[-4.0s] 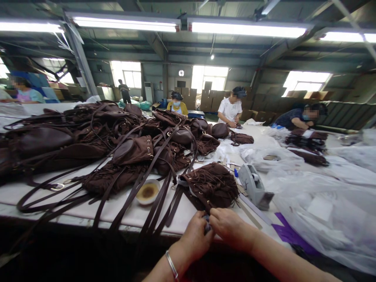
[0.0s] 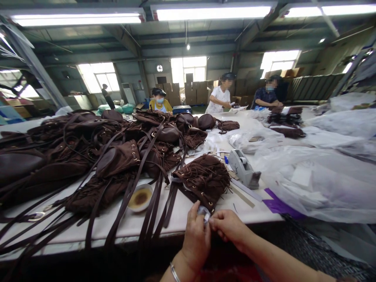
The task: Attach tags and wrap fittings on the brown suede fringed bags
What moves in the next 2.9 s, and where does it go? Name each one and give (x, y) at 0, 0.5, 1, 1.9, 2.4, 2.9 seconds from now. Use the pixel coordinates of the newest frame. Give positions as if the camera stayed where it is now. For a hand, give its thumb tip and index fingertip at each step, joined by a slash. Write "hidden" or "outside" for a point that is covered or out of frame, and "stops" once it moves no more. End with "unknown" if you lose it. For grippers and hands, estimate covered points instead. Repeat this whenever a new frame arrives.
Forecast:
brown suede fringed bag: (203, 180) (203, 180) (203, 180) (203, 178) (197, 170) (197, 166)
coiled wrapped bag strap: (204, 215) (206, 214) (206, 211) (213, 217) (217, 192) (219, 180)
left hand: (203, 222)/(207, 216) (207, 221)/(211, 222) (210, 212)/(211, 221) (219, 234)/(220, 214) (184, 190)/(185, 179) (188, 198)/(190, 200)
right hand: (210, 221)/(213, 227) (211, 221)/(215, 222) (209, 211)/(214, 221) (212, 210)/(211, 216) (216, 189)/(217, 191) (219, 180)/(217, 173)

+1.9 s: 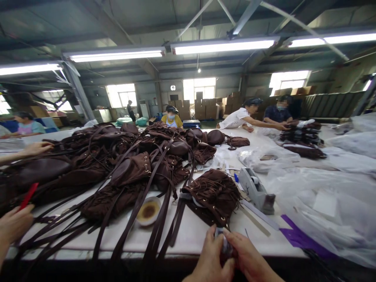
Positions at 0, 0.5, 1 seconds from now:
brown suede fringed bag: (213, 196) (206, 186) (206, 182)
coiled wrapped bag strap: (223, 241) (227, 213) (230, 199)
left hand: (230, 262)/(231, 239) (192, 207)/(194, 195) (196, 216)/(199, 219)
right hand: (222, 232)/(221, 239) (226, 209)/(228, 212) (229, 199)/(227, 191)

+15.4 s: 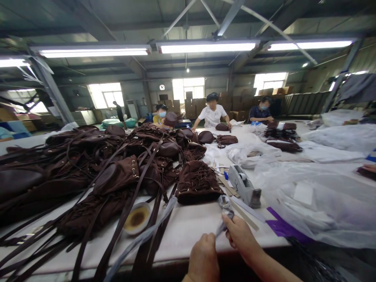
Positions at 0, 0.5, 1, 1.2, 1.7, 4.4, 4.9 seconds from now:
long plastic-wrapped bag strap: (222, 226) (212, 232) (214, 234) (215, 234) (214, 225) (209, 231) (208, 226)
left hand: (208, 251)/(215, 248) (203, 243)/(207, 244) unknown

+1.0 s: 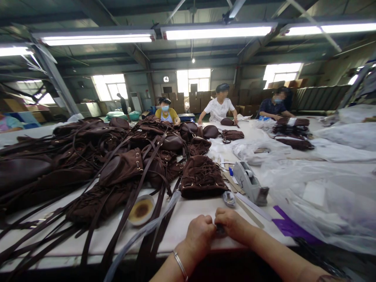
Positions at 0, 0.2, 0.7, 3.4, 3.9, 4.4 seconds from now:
long plastic-wrapped bag strap: (218, 229) (218, 229) (218, 220) (212, 226) (211, 221) (212, 221)
right hand: (221, 224)/(219, 232) (220, 221)/(214, 224) (221, 223)/(217, 228) (216, 222)/(216, 224) (216, 220)/(216, 223) (216, 219)/(217, 222)

